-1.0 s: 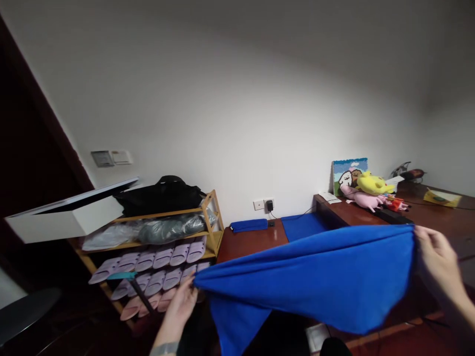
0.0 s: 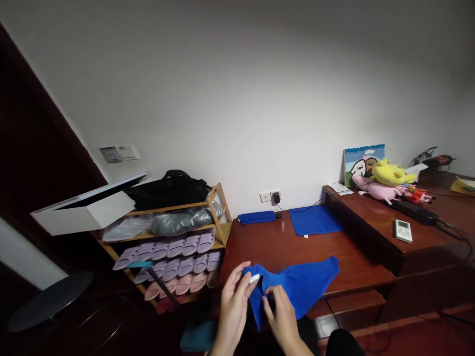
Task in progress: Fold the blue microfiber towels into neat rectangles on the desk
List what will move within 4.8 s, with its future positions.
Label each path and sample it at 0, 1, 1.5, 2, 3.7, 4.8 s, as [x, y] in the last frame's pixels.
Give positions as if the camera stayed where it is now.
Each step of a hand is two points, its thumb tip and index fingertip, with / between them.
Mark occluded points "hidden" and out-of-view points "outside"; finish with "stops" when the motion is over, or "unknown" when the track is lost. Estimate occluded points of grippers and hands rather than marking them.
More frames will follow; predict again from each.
blue microfiber towel: [297, 284] [260, 316] [282, 302] [294, 294] [286, 256] [279, 251]
left hand: [247, 274]/[245, 264] [159, 280]/[153, 280] unknown
right hand: [265, 301]/[265, 297] [362, 306]/[359, 300] unknown

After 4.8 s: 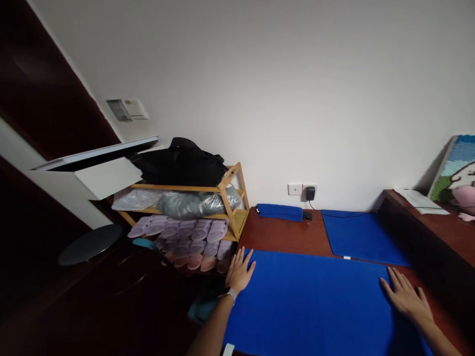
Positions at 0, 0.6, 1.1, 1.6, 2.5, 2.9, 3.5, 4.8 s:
right hand: [383, 280]/[388, 268] [290, 270]/[291, 255] [382, 279]/[385, 265] [383, 279]/[384, 266] [377, 278]/[378, 264] [381, 282]/[381, 267] [287, 269]/[288, 253] [282, 299]/[286, 278]

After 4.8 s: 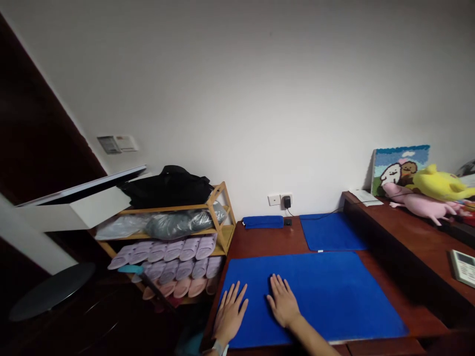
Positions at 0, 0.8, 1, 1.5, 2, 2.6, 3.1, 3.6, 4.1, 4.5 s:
left hand: [246, 299]/[247, 283] [240, 297]/[242, 285] [238, 302]/[239, 288] [237, 305]/[237, 288] [236, 307]/[237, 291] [243, 268]/[241, 259] stops
right hand: [268, 294]/[271, 277] [370, 291]/[367, 273] [341, 296]/[338, 279] [313, 307]/[312, 290] unknown

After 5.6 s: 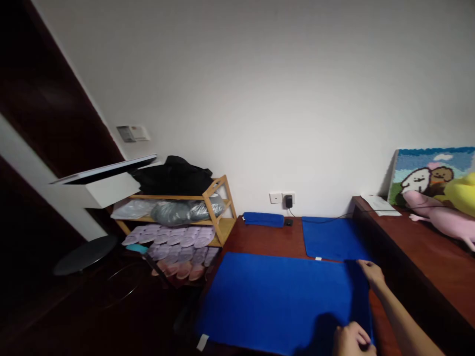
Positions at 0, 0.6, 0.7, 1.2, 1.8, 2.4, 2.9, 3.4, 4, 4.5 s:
blue microfiber towel: [288, 302] [241, 311] [233, 311] [239, 303] [196, 328] outside outside outside outside [265, 300]
left hand: [374, 355]/[371, 344] [204, 333]/[206, 337] [195, 336]/[198, 339] [195, 343]/[200, 328] [168, 311]/[175, 306] [193, 293]/[198, 280] [248, 346]/[251, 331] [232, 276]/[233, 267] [193, 296]/[193, 295] [235, 268]/[232, 271]
right hand: [356, 257]/[356, 261] [238, 247]/[235, 246] [229, 254]/[227, 254] [228, 261]/[224, 260] [255, 247]/[256, 246] [333, 287]/[328, 273] [401, 303]/[391, 284] [375, 317]/[370, 303] outside/[373, 346] [281, 242]/[276, 239]

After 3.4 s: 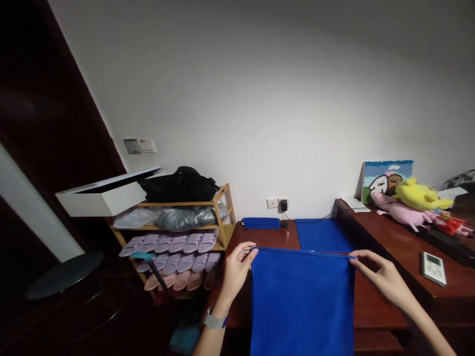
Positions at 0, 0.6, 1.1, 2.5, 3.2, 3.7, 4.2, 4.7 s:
blue microfiber towel: [303, 302] [287, 273] [277, 284] stops
left hand: [257, 248]/[255, 245] [237, 257]/[234, 260] [244, 261]/[241, 264] [246, 301]/[250, 298] [275, 261]/[272, 251] [260, 257]/[259, 250] [299, 263]/[296, 253] [262, 267]/[257, 256]
right hand: [350, 259]/[349, 257] [356, 271]/[349, 269] [282, 236]/[277, 235] [300, 261]/[302, 253] [301, 263]/[304, 254] [298, 261]/[300, 253] stops

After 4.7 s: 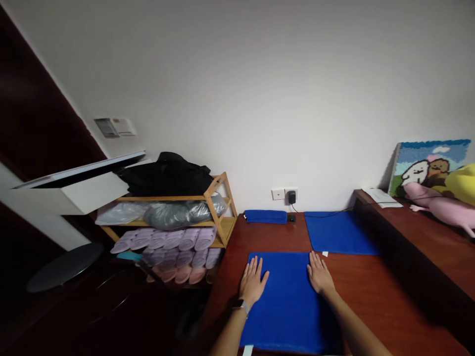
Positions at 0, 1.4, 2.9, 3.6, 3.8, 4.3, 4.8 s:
left hand: [267, 272]/[261, 258] [259, 303]/[253, 282] [251, 337]/[248, 310] [277, 348]/[282, 325] [262, 353]/[268, 332] [264, 350]/[267, 337] [319, 318]/[316, 295]
right hand: [308, 265]/[311, 254] [311, 308]/[312, 288] [313, 326]/[315, 304] [315, 330]/[315, 307] stops

